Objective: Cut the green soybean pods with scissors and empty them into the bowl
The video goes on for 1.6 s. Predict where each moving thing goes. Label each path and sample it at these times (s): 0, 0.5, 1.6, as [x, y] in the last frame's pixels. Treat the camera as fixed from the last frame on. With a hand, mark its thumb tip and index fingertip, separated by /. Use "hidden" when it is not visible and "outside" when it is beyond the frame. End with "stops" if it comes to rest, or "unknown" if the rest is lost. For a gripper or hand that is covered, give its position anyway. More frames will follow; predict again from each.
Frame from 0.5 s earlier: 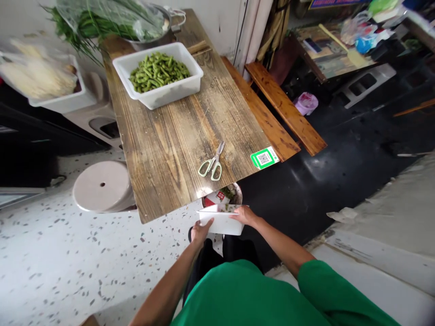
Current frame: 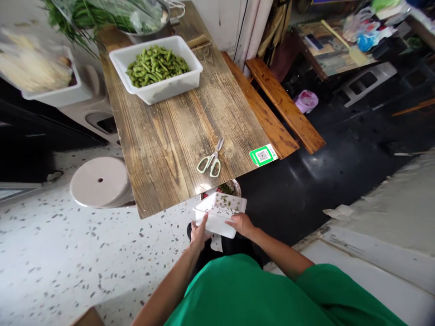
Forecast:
shallow white plastic tray: [220, 214] hidden [196, 246]
right hand: [225, 223]/[232, 226] [201, 247]/[196, 240] unknown

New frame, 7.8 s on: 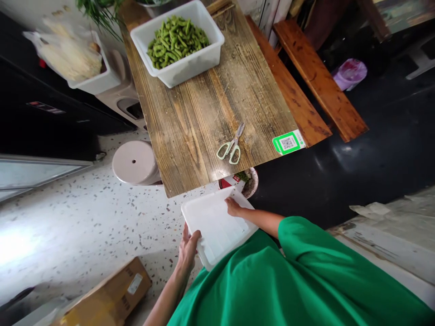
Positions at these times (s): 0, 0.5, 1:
right hand: [223, 210]/[222, 205] [223, 210]/[221, 202] [230, 195]/[228, 185]

